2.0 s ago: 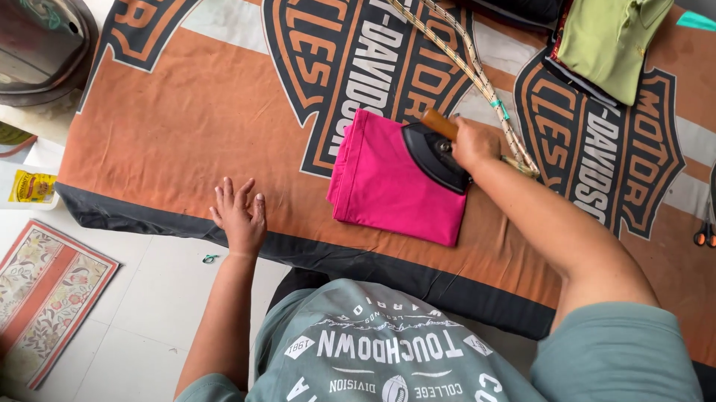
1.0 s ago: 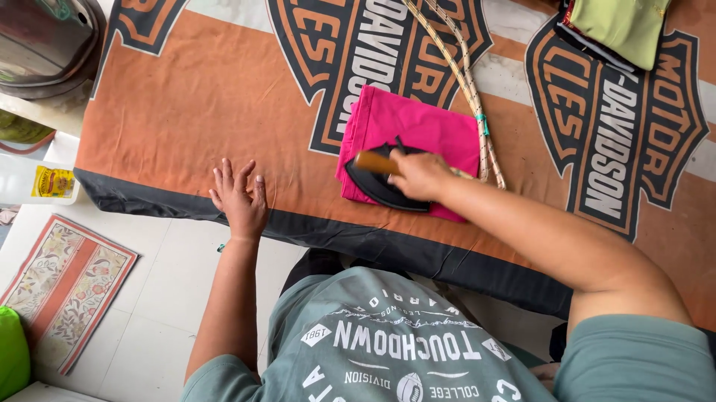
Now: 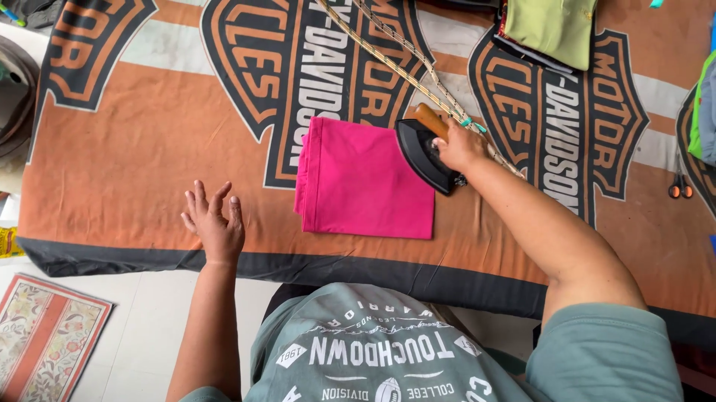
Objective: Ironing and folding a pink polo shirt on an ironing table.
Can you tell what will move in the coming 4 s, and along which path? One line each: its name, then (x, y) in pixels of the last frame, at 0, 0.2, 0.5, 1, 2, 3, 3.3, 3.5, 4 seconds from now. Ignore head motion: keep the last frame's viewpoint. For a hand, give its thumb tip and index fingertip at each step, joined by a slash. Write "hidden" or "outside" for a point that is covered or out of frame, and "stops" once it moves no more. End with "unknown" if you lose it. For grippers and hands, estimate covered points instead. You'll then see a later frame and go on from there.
pink polo shirt: (366, 180) (366, 180) (366, 180) (366, 180) (388, 186) (373, 139) (367, 144) stops
black iron with wooden handle: (431, 152) (462, 137) (483, 122) (487, 119) (487, 119) (487, 119) (487, 119) (487, 119) (480, 121)
left hand: (235, 198)/(230, 186) (236, 199)/(230, 187) (244, 191)/(239, 180) (311, 145)/(296, 130) (423, 152)/(424, 138) (320, 192)/(317, 195) (316, 219)/(315, 209) (321, 217)/(317, 208) (316, 202)/(305, 205)
right hand: (437, 143)/(446, 123) (471, 125)/(480, 110) (498, 116)/(500, 101) (465, 145)/(474, 135) (437, 227)/(447, 225) (418, 201)/(418, 195) (431, 208)/(421, 200) (477, 134)/(491, 107) (487, 116)/(497, 98)

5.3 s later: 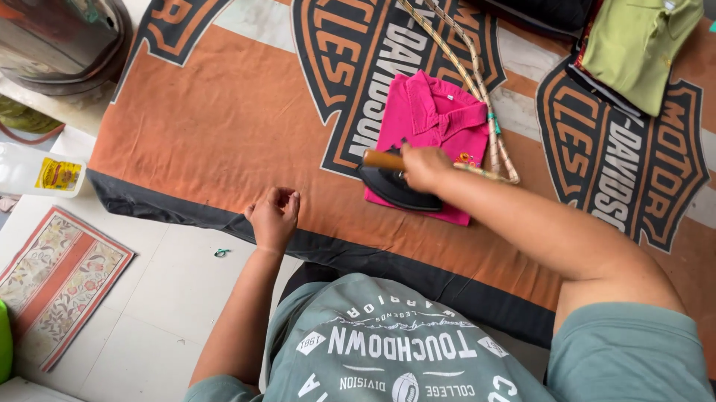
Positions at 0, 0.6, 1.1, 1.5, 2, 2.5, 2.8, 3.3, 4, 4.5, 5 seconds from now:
pink polo shirt: (427, 145) (427, 145) (427, 145) (427, 145) (427, 145) (427, 145) (427, 145) (427, 145) (426, 149) (476, 115) outside
black iron with wooden handle: (401, 180) (472, 192) (494, 152) (506, 130) (491, 112) (536, 150) (530, 153) (540, 159) stops
left hand: (296, 196)/(291, 198) (307, 201)/(301, 202) (346, 200)/(342, 201) (337, 200)/(333, 200) (351, 186)/(346, 185) (335, 186)/(330, 185) (354, 192)/(345, 191) (374, 198)/(361, 198) (388, 173)/(391, 169) (463, 81)/(468, 67) outside
right hand: (405, 175)/(409, 156) (487, 186)/(496, 170) (512, 139)/(532, 135) (525, 120)/(541, 113) (507, 103)/(525, 97) (549, 145)/(562, 141) (546, 148)/(559, 134) (524, 160)/(540, 142) (441, 223)/(447, 216) (556, 132)/(560, 126) outside

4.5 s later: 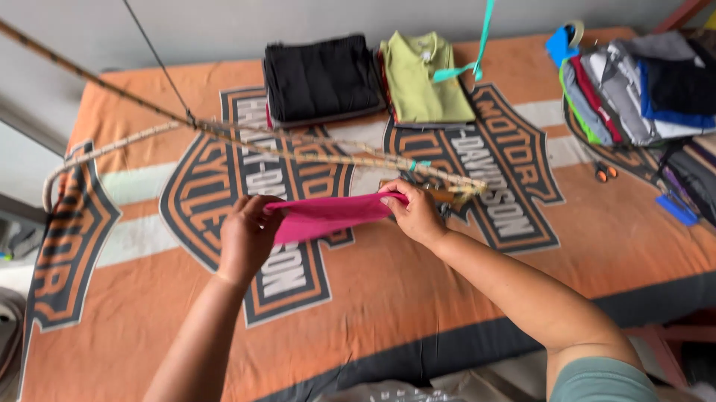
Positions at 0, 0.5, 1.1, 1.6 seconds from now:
pink polo shirt: (328, 216) (450, 99) (462, 10) (424, 74)
left hand: (287, 211)/(282, 201) (412, 50)/(391, 53) outside (402, 105)/(402, 106)
right hand: (383, 198)/(381, 193) (526, 61)/(519, 52) outside (463, 103)/(460, 99)

